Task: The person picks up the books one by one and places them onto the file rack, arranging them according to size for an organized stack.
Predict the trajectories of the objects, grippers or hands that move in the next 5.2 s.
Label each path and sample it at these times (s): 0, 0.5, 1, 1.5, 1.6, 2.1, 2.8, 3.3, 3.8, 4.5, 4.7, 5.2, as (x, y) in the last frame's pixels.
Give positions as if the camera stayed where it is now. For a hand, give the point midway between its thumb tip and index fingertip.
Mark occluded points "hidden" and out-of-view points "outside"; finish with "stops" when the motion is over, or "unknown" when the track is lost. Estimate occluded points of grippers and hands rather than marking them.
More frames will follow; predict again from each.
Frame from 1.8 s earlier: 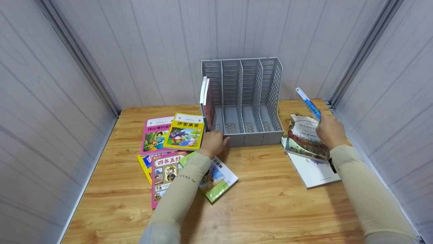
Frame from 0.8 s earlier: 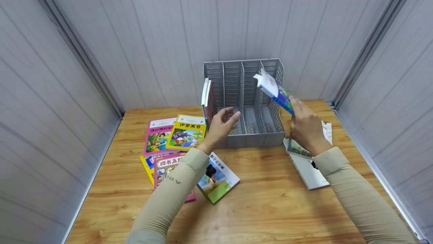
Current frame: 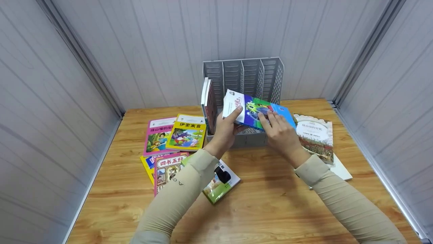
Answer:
blue and white illustrated book: (258, 113) (252, 108) (232, 93) (223, 92) (224, 93) (228, 97) (227, 99) (227, 96) (227, 95) (227, 105) stops
left hand: (237, 105) (231, 105) (211, 93) (212, 94) (214, 95) (221, 98) (223, 97) (224, 95) (226, 98) (226, 98) (227, 102) (231, 122)
right hand: (262, 118) (261, 117) (272, 117) (264, 130) (262, 132) (263, 133) (263, 134) (262, 134) (262, 135) (264, 127) (272, 122) (296, 120)

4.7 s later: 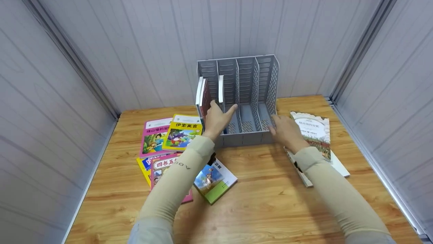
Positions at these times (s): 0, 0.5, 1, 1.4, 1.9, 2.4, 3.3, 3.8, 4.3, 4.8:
book with red flower field cover: (312, 134) (312, 134) (312, 134) (312, 134) (305, 136) (305, 137) (307, 131) (313, 126) (317, 116) (310, 111)
left hand: (222, 101) (227, 122) (222, 134) (222, 135) (222, 134) (222, 135) (222, 135) (222, 137) (218, 128) (216, 121)
right hand: (268, 120) (292, 118) (311, 129) (316, 142) (315, 148) (315, 147) (315, 134) (324, 125) (331, 116) (322, 112)

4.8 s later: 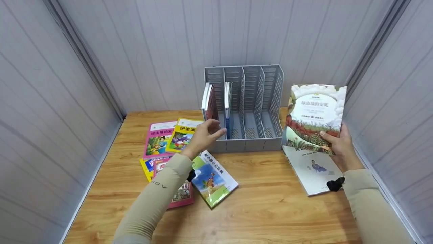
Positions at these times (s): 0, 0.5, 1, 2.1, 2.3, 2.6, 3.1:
book with red flower field cover: (315, 119) (292, 124) (267, 138) (255, 149) (254, 147) (251, 142) (243, 119)
left hand: (221, 126) (224, 122) (232, 122) (239, 141) (239, 141) (237, 136) (226, 116)
right hand: (325, 122) (304, 130) (283, 140) (269, 149) (269, 147) (268, 143) (280, 115)

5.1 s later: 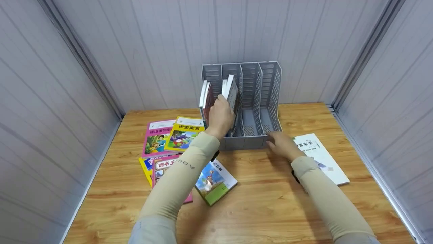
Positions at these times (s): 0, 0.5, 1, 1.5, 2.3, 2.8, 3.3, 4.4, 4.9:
book with red flower field cover: (232, 98) (229, 91) (235, 85) (231, 83) (225, 101) stops
white book with seated figure on cover: (318, 158) (318, 158) (318, 158) (318, 158) (318, 158) (318, 158) (318, 158) (309, 160) (309, 160)
left hand: (223, 102) (226, 96) (227, 94) (226, 94) (230, 97) (224, 103) (223, 121) (222, 138) (222, 138)

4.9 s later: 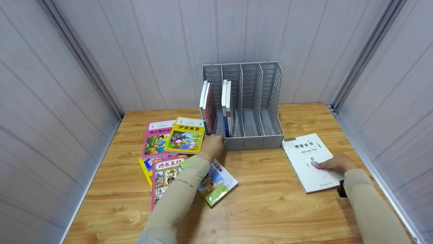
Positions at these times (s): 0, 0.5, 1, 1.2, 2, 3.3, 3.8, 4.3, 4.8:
white book with seated figure on cover: (312, 162) (313, 161) (314, 160) (315, 156) (316, 132) (271, 139) (267, 141) (258, 122) (242, 96)
left hand: (222, 139) (222, 139) (222, 139) (223, 139) (224, 131) (244, 124) (244, 128) (236, 116) (220, 104)

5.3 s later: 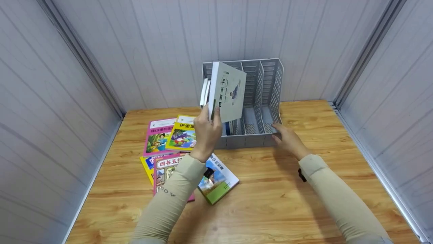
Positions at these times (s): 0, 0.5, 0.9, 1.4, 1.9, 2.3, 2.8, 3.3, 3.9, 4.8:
white book with seated figure on cover: (228, 93) (232, 96) (234, 96) (240, 94) (241, 93) (239, 89) (238, 87) (235, 100) (234, 105) (234, 105)
left hand: (216, 103) (224, 104) (227, 104) (237, 106) (240, 102) (235, 94) (239, 100) (227, 101) (206, 120) (200, 163)

